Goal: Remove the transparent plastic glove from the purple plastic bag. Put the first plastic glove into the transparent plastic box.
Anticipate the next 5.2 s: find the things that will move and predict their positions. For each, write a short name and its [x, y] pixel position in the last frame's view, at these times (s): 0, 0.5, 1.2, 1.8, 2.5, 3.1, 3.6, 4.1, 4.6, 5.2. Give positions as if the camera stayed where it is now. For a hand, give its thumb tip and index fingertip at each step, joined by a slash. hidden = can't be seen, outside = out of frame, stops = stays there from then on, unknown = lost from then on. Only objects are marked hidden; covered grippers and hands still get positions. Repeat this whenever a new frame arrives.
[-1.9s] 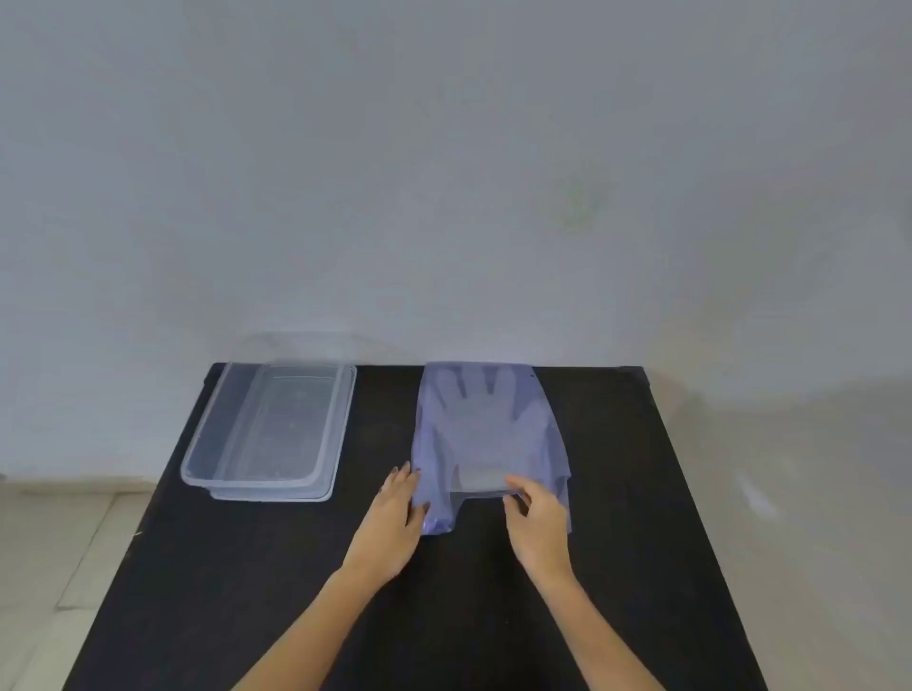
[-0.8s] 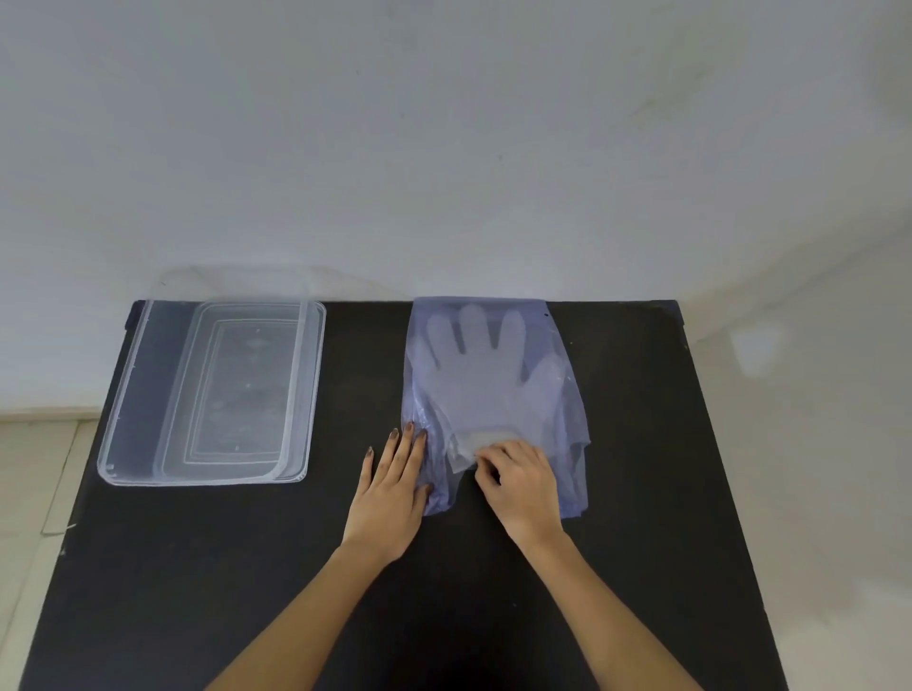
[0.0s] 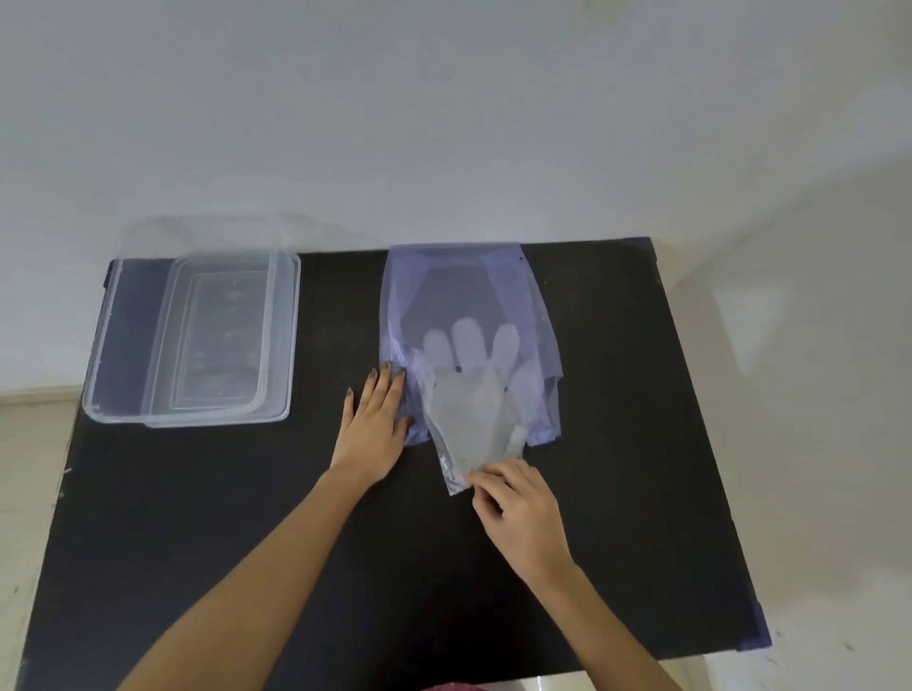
transparent plastic glove: [472, 402] [461, 474] [440, 561] [448, 571] [451, 581] [449, 598] [438, 599] [415, 581] [285, 559] [43, 417]
left hand: [406, 414]/[398, 364] [435, 507]/[414, 479] [401, 603]/[399, 590] [413, 635]/[416, 597] [421, 685]/[413, 630] [426, 666]/[420, 614] [434, 620]/[401, 563] [341, 578]/[367, 567] [189, 550]/[223, 546] outside
right hand: [476, 491]/[471, 481] [456, 569]/[451, 557] [514, 598]/[526, 573] [534, 612]/[534, 603] [522, 625]/[520, 621] [513, 585]/[516, 576] [483, 542]/[491, 526] [498, 538]/[487, 490] [357, 464]/[351, 448] [138, 302]/[132, 295]

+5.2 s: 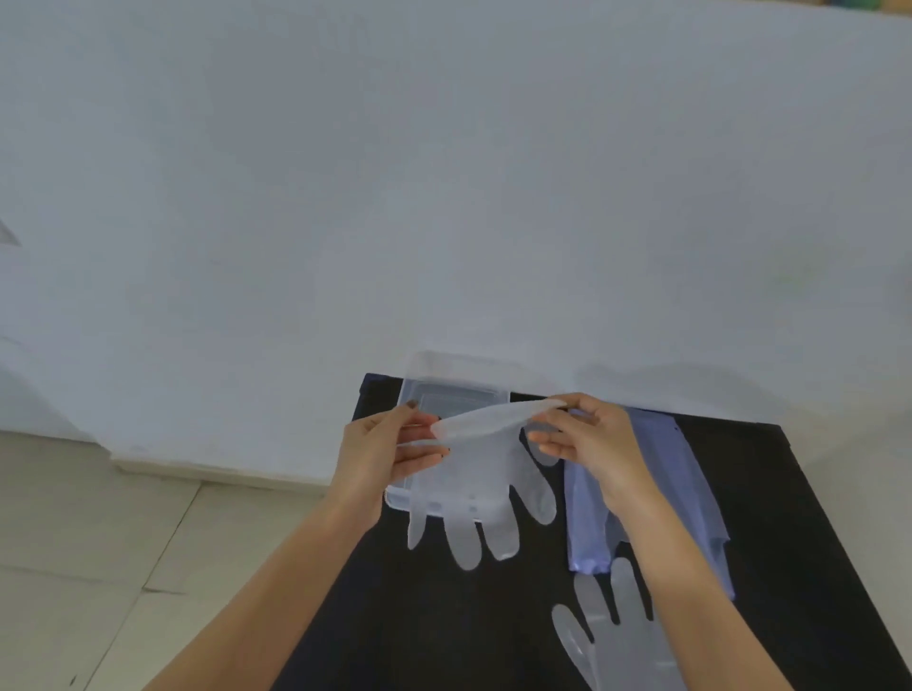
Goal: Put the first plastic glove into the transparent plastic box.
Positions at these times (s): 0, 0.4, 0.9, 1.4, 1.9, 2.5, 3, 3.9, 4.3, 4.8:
transparent plastic glove: [473, 470] [489, 412] [473, 394] [468, 372] [458, 412] [456, 422] [451, 425] stops
left hand: [413, 406]/[433, 419] [445, 400]/[453, 396] [432, 385]/[429, 366] [424, 390]/[430, 353] [435, 425]/[436, 399] [438, 443]/[429, 408] [432, 443]/[442, 432] [455, 480]/[469, 434] [482, 482]/[490, 465] [461, 458]/[467, 441]
right hand: [544, 410]/[540, 405] [539, 375]/[530, 371] [520, 390]/[519, 384] [501, 405]/[513, 371] [468, 449]/[475, 421] [460, 463]/[471, 439] [461, 463]/[467, 446] [498, 462]/[507, 446] stops

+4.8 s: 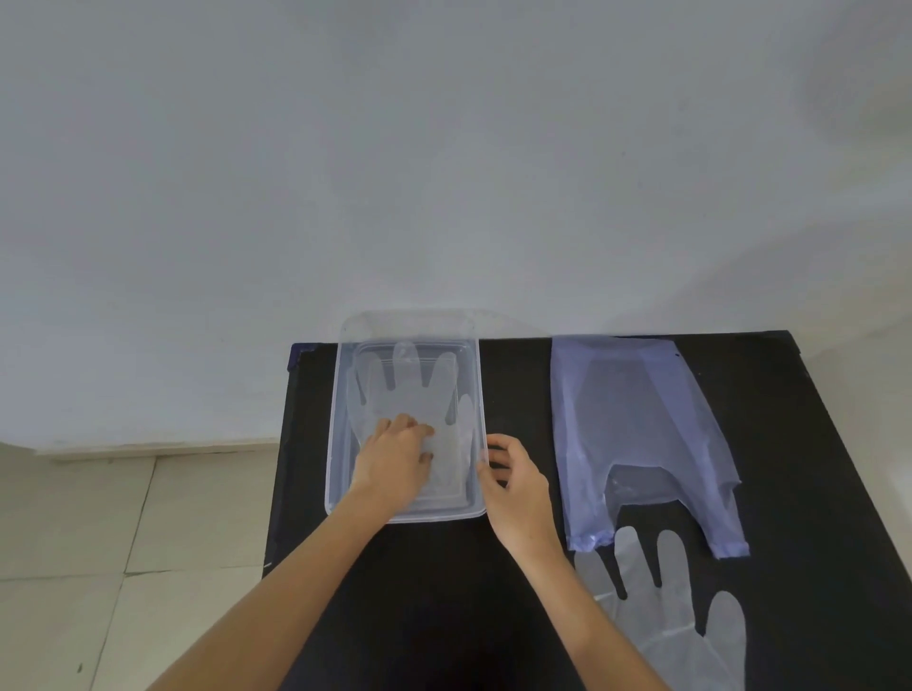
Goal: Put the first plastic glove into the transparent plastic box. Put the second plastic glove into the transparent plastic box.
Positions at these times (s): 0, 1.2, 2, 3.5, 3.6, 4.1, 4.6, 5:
transparent plastic glove: [410, 416] [415, 459] stops
transparent plastic glove: [673, 630] [673, 630] outside outside outside [518, 677] [416, 428] [391, 349]
left hand: [429, 450]/[434, 422] [508, 538]/[518, 516] outside outside/[619, 664] outside/[580, 629] [442, 568]/[432, 523] [353, 418]/[355, 377] [349, 381]/[339, 328]
right hand: [477, 461]/[482, 439] [596, 564]/[604, 534] outside outside/[741, 638] [708, 668]/[721, 608] [576, 569]/[577, 511] [480, 406]/[494, 362] [454, 380]/[469, 321]

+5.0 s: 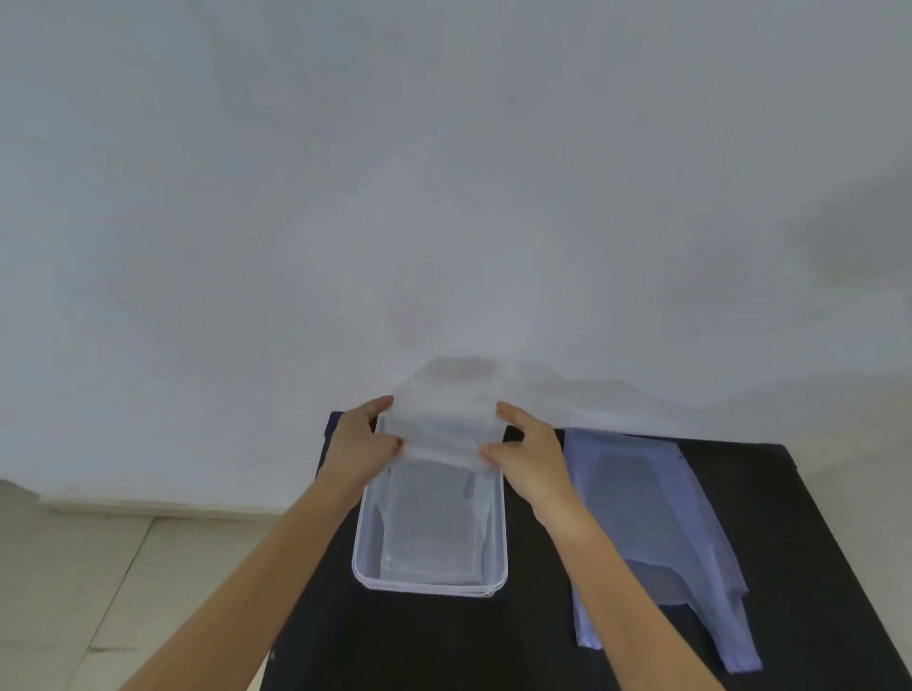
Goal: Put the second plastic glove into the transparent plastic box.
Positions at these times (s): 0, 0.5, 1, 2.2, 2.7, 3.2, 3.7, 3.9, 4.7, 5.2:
transparent plastic glove: [445, 416] [440, 469] [446, 467] [435, 485] stops
left hand: [395, 444]/[390, 398] [408, 503]/[402, 455] [409, 485]/[395, 408] [401, 522]/[387, 449] [423, 511]/[416, 474] [428, 514]/[409, 482] [438, 493]/[416, 437] [428, 497]/[417, 439] [435, 527]/[426, 476] [432, 536]/[423, 481]
right hand: [485, 452]/[500, 403] [469, 516]/[464, 486] [486, 496]/[486, 451] [459, 526]/[458, 501] [455, 534]/[471, 494] [453, 537]/[469, 495] [455, 546]/[470, 496] [459, 546]/[472, 495] [453, 544]/[470, 489] [451, 542]/[462, 486]

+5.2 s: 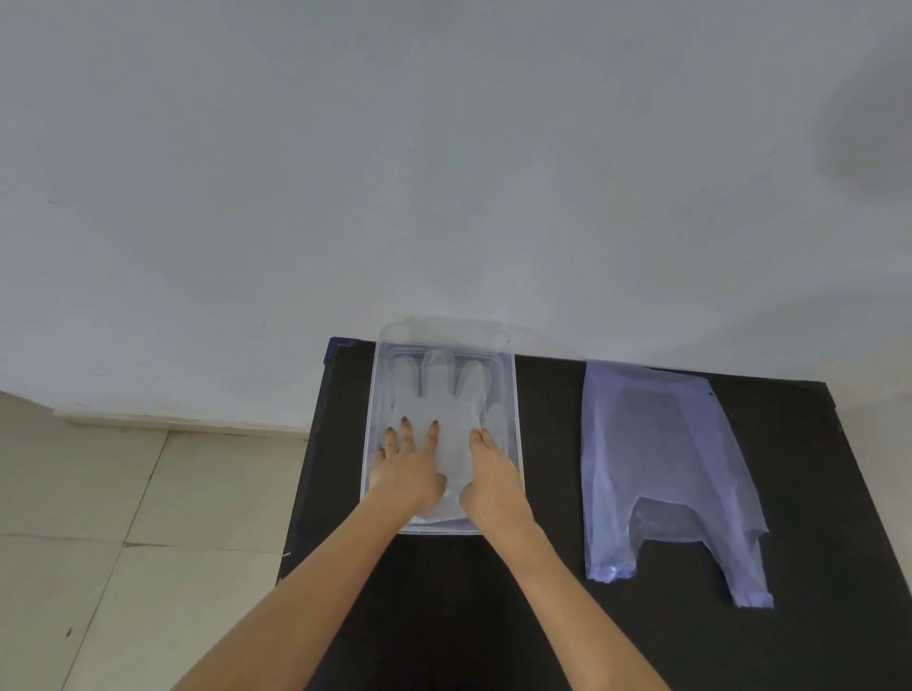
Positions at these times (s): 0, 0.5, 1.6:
left hand: [441, 471]/[431, 414] [449, 470]/[458, 415] [494, 470]/[490, 432]
right hand: [460, 479]/[473, 422] [468, 467]/[480, 423] [521, 464]/[520, 461]

